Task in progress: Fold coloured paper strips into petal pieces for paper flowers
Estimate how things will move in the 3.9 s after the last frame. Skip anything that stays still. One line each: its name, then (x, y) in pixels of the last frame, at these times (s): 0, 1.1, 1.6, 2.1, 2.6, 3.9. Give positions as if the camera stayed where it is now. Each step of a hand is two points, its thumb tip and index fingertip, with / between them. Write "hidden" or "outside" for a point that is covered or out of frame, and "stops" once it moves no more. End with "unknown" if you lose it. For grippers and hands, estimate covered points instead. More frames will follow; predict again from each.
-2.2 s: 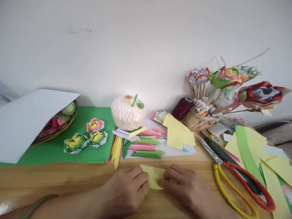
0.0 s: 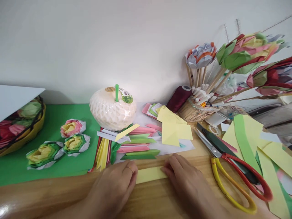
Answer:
left hand: (131, 167)/(133, 178) (144, 183)/(151, 175) (126, 199)/(131, 182) (126, 200)/(130, 181) (121, 202)/(129, 182) (139, 192)/(141, 192)
right hand: (165, 163)/(168, 172) (171, 200)/(161, 184) (178, 193)/(163, 177) (169, 198)/(154, 181) (181, 173)/(170, 161) (157, 215)/(148, 206)

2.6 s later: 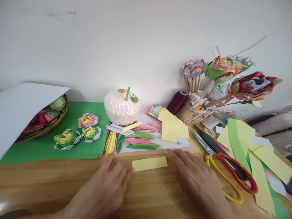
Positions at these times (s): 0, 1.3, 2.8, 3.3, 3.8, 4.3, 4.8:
yellow paper strip: (150, 164) (149, 161) (150, 159) (151, 158) (151, 158) (156, 184) (158, 185)
left hand: (125, 185)/(132, 170) (141, 173)/(142, 176) (138, 184)/(140, 180) (140, 183)/(143, 177) (139, 180)/(143, 172) (141, 176)/(147, 169) (141, 173)/(148, 167)
right hand: (177, 163)/(167, 154) (155, 189)/(148, 186) (153, 170)/(154, 178) (153, 169)/(154, 177) (157, 171)/(151, 176) (155, 170)/(149, 172) (156, 159)/(155, 162)

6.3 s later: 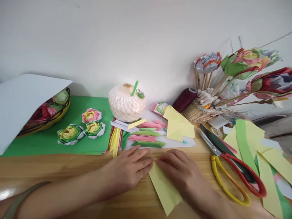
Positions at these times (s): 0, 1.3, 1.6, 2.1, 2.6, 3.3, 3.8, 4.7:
yellow paper strip: (164, 187) (160, 150) (160, 150) (160, 150) (160, 150) (163, 171) (172, 161) (160, 156)
left hand: (146, 171)/(153, 165) (151, 167)/(154, 167) (151, 170)/(156, 166) (151, 174)/(156, 167) (149, 175)/(156, 169) (146, 169)/(151, 164) (152, 169)/(155, 162) (149, 171)/(150, 170)
right hand: (162, 167)/(155, 164) (163, 163)/(165, 169) (162, 161)/(163, 167) (163, 159)/(164, 166) (164, 159)/(164, 160) (177, 170)/(164, 169) (178, 171)/(169, 169) (163, 165)/(164, 172)

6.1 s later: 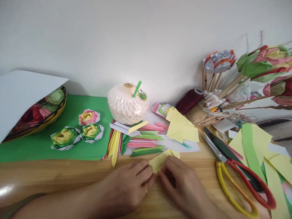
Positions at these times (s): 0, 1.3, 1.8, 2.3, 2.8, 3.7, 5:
yellow paper strip: (162, 160) (164, 163) (164, 186) (170, 198) (172, 199) (167, 184) (165, 191)
left hand: (150, 185)/(156, 174) (150, 181)/(155, 172) (148, 181)/(150, 175) (150, 191)/(156, 179) (151, 196)/(157, 186) (148, 182)/(155, 175) (149, 176)/(156, 168)
right hand: (163, 169)/(165, 178) (169, 184)/(159, 185) (165, 173)/(158, 174) (164, 165)/(161, 166) (166, 166)/(159, 165) (164, 164)/(160, 164) (165, 177)/(157, 174)

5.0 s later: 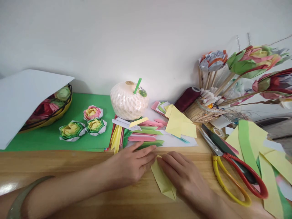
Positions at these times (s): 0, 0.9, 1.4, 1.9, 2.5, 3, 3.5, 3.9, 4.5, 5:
yellow paper strip: (163, 179) (164, 167) (157, 154) (156, 153) (155, 153) (155, 152) (155, 152) (155, 152) (156, 151) (154, 153)
left hand: (148, 166)/(155, 159) (147, 169)/(152, 159) (146, 163)/(147, 160) (144, 155)/(143, 160) (145, 158)/(145, 161) (144, 153)/(144, 160) (142, 152)/(143, 158) (141, 153)/(143, 156) (148, 161)/(152, 158) (143, 166)/(149, 161)
right hand: (163, 166)/(156, 165) (180, 156)/(171, 159) (173, 157)/(165, 152) (170, 161)/(166, 162) (168, 158)/(168, 164) (169, 156)/(168, 164) (168, 155)/(169, 162) (169, 154)/(168, 161) (168, 152)/(169, 161) (167, 156)/(171, 160)

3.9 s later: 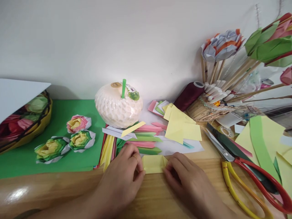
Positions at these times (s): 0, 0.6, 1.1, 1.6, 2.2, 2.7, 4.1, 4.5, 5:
yellow paper strip: (154, 164) (154, 163) (152, 165) (153, 166) (146, 190) (149, 178) (149, 174) (148, 172) (148, 171)
left hand: (137, 167)/(139, 171) (144, 184)/(150, 173) (140, 184)/(147, 175) (137, 179)/(142, 179) (143, 184)/(145, 169) (140, 177)/(144, 177) (137, 177)/(134, 181) (136, 170)/(137, 176) (136, 167)/(134, 175)
right hand: (170, 165)/(170, 175) (169, 163)/(170, 173) (169, 166)/(173, 172) (171, 166)/(165, 163) outside (162, 185)/(157, 178) (165, 176)/(163, 185) (162, 173)/(163, 182) (161, 170)/(162, 179)

